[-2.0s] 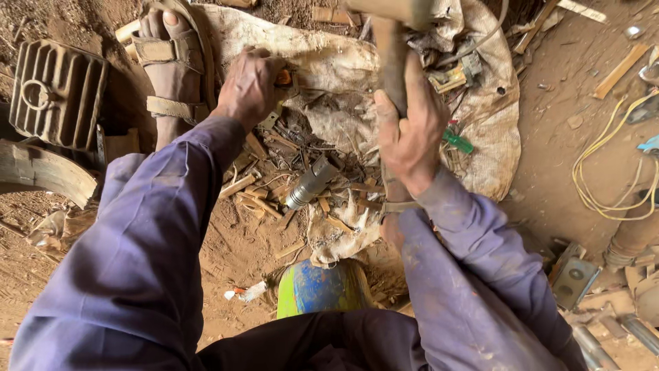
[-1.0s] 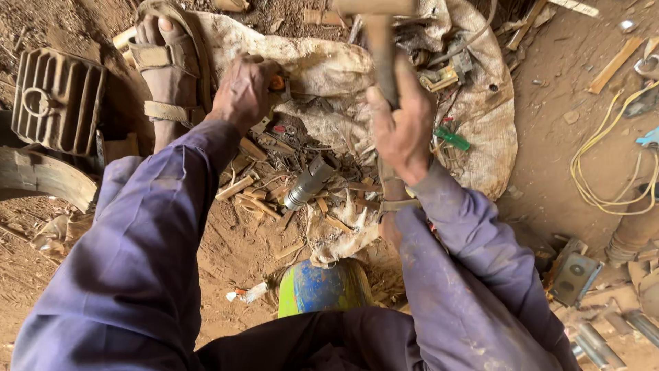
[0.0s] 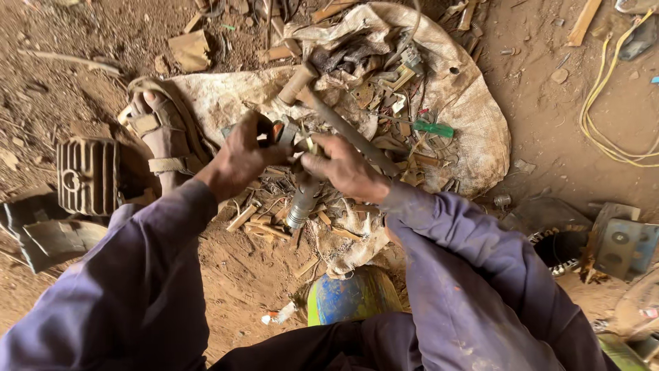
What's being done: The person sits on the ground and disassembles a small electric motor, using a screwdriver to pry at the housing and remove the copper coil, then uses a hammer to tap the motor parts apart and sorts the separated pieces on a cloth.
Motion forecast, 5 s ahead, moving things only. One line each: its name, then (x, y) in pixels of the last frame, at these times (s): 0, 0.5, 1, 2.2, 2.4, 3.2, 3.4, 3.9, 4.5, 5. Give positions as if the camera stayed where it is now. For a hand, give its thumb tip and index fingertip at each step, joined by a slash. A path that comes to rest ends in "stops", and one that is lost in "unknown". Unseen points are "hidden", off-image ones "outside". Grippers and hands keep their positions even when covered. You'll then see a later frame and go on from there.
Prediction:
small motor core with copper coil: (282, 134) (307, 176) (306, 178) (309, 174) (308, 174) (319, 164) (320, 164) (323, 165) (319, 163) (349, 162)
brass motor bracket with rotor shaft: (308, 145) (320, 182) (321, 184) (347, 177) (365, 169) (347, 145) (343, 143) (341, 139) (345, 143) (380, 134)
left hand: (294, 148)/(279, 133) (310, 162)/(303, 139) (311, 203)/(311, 175) (307, 204)/(317, 153) (303, 198)/(323, 165) (319, 186)/(310, 149) (324, 178)/(314, 151) (321, 187)/(317, 153) (322, 180)/(317, 147) (350, 169)/(347, 131)
right hand: (303, 162)/(293, 155) (320, 189)/(320, 179) (343, 186)/(337, 184) (349, 193)/(337, 164) (388, 182)/(342, 166) (331, 190)/(330, 131) (333, 189)/(331, 139) (339, 189)/(334, 158) (331, 187)/(328, 141) (371, 143)/(359, 109)

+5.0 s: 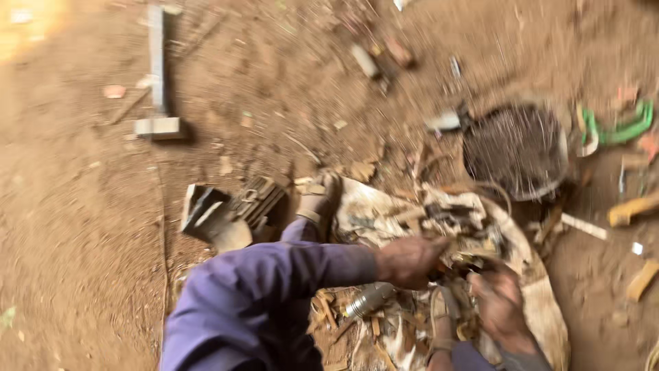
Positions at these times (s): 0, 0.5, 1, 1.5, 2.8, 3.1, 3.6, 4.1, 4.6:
small motor core with copper coil: (443, 270) outside outside outside outside outside outside outside outside
brass motor bracket with rotor shaft: (474, 262) outside outside outside outside outside outside outside outside
left hand: (442, 276)/(451, 250) outside outside outside outside outside outside outside outside
right hand: (466, 263)/(465, 241) outside/(575, 370) outside outside outside outside outside outside outside

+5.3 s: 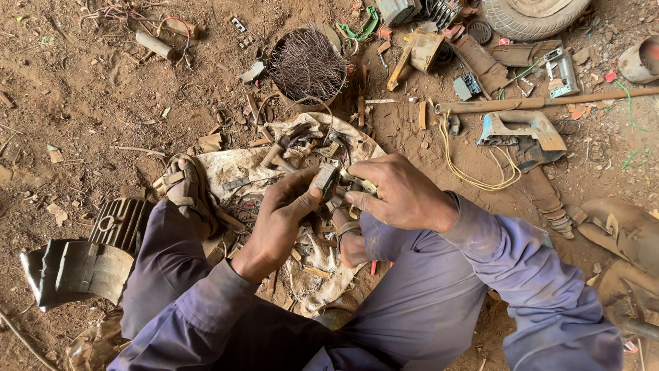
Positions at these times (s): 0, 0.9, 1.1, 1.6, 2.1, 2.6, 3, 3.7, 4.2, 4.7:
small motor core with copper coil: (326, 181) (323, 164) (325, 159) (314, 160) (315, 144) (319, 129) (318, 133) (317, 131) (309, 149) (312, 158)
brass motor bracket with rotor shaft: (358, 187) (366, 179) (365, 179) (357, 192) (352, 190) (363, 186) (359, 188) (364, 185) (363, 199) (353, 203)
left hand: (318, 189)/(327, 172) (306, 177)/(298, 166) (313, 187)/(314, 167) (299, 175)/(305, 171) (306, 164)/(311, 146) (303, 158)/(297, 153) (301, 148)/(297, 135) (304, 168)/(314, 153) (333, 169)/(316, 115) (327, 185)/(308, 134)
right hand: (347, 198)/(352, 181) (357, 175)/(347, 169) (353, 174)/(343, 169) (346, 173)/(335, 174) (346, 164)/(335, 163) (358, 157)/(347, 158) (353, 161)/(345, 160) (360, 158)/(352, 161) (355, 170)/(339, 185) (324, 178)/(333, 162)

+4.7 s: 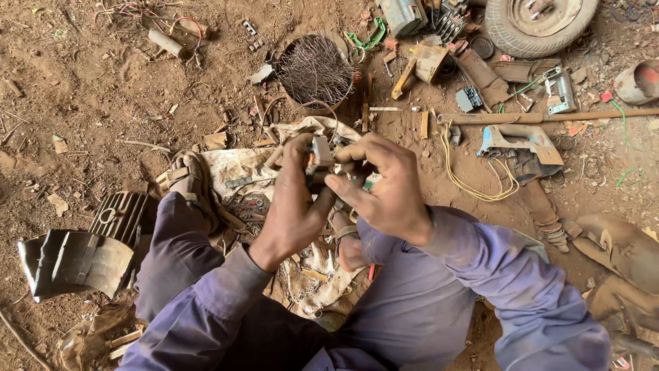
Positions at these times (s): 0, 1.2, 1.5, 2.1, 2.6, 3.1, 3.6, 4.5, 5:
metal hammer with cylindrical head: (276, 159) (276, 159) (276, 159) (276, 159) (276, 159) (283, 146) (232, 114) (170, 215) (210, 206)
small motor core with copper coil: (319, 157) (321, 166) (321, 176) (279, 179) (241, 196) (236, 194) (222, 167) (227, 146) (222, 158)
brass motor bracket with rotor shaft: (358, 201) hidden hidden (347, 188) hidden hidden hidden hidden hidden
left hand: (332, 184)/(316, 134) (338, 191)/(317, 142) (338, 193)/(318, 149) (292, 183)/(264, 158) (261, 206)/(229, 176) (258, 201)/(226, 180) (215, 166)/(210, 159) (211, 142)/(211, 150) (213, 151)/(208, 150)
right hand: (331, 176)/(340, 161) (333, 178)/(342, 168) (338, 183)/(347, 171) (344, 200)/(352, 192) (333, 179)/(333, 175) (312, 181)/(317, 167) (278, 148)/(284, 153) (297, 179)/(291, 162) (294, 182)/(290, 165)

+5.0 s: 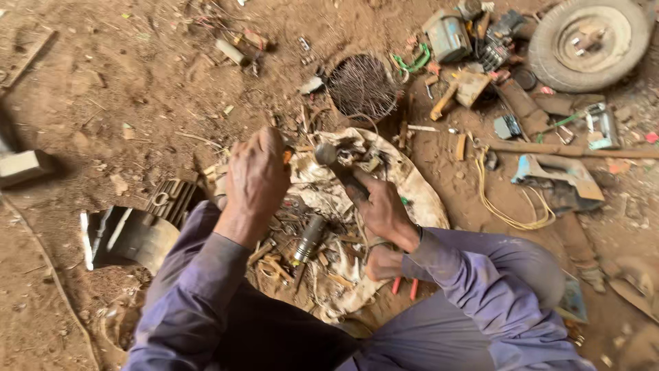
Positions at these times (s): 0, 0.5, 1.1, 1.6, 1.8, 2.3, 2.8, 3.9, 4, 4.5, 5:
metal hammer with cylindrical head: (342, 173) (352, 180) hidden (442, 140) (443, 141) (246, 263) (317, 190) (331, 167) (323, 168) (322, 162) (323, 152)
small motor core with copper coil: (285, 155) (274, 156) (303, 172) (330, 196) (331, 197) (343, 186) (321, 179) (319, 227) (319, 228) (325, 219) (327, 224)
left hand: (278, 147)/(274, 146) (263, 155)/(264, 151) (306, 198)/(312, 155) (320, 216)/(347, 190) (326, 216)/(348, 185) (345, 212)/(356, 172) (322, 197)/(318, 183) (314, 223)/(313, 222) (312, 224)/(314, 226) (325, 214)/(319, 217) (320, 219)/(319, 221)
right hand: (346, 183)/(343, 168) (352, 196)/(350, 179) (357, 197)/(367, 191) (350, 202)/(357, 199) (346, 204)/(358, 205) (359, 197)/(358, 202) (374, 191)/(389, 187) (366, 220)/(365, 218) (355, 221)/(355, 220) (351, 216)/(355, 216) (355, 208)/(353, 206)

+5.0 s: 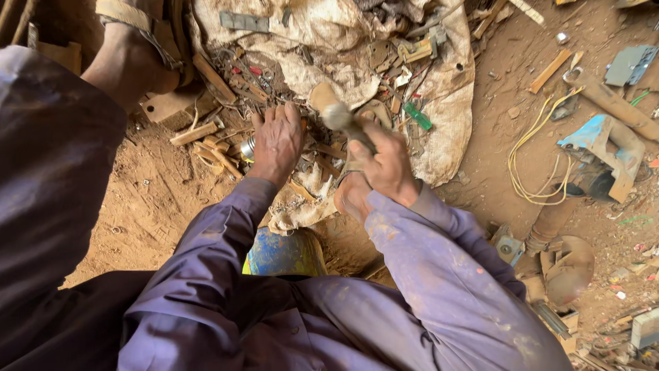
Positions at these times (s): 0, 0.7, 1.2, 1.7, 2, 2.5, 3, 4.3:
metal hammer with cylindrical head: (348, 126) (331, 136) (323, 130) (321, 131) (344, 102) (336, 99) (351, 97) (360, 127)
small motor core with copper coil: (303, 125) (298, 126) (293, 126) (290, 127) (287, 127) (285, 125) (321, 131) (321, 75)
green-handled screwdriver: (415, 114) (415, 114) (415, 114) (415, 114) (415, 114) (415, 114) (415, 114) (405, 98)
left hand: (295, 115)/(292, 115) (306, 120)/(289, 107) (301, 118)/(289, 120) (307, 126)/(289, 121) (284, 114)/(285, 114) (306, 133)/(285, 113) (335, 153)/(345, 122) (342, 66)/(331, 31)
right hand: (355, 142)/(351, 123) (333, 141)/(329, 135) (333, 133)/(325, 133) (327, 129)/(325, 133) (360, 116)/(344, 110) (343, 100)/(337, 109) (354, 109)/(365, 123) (398, 89)/(409, 88)

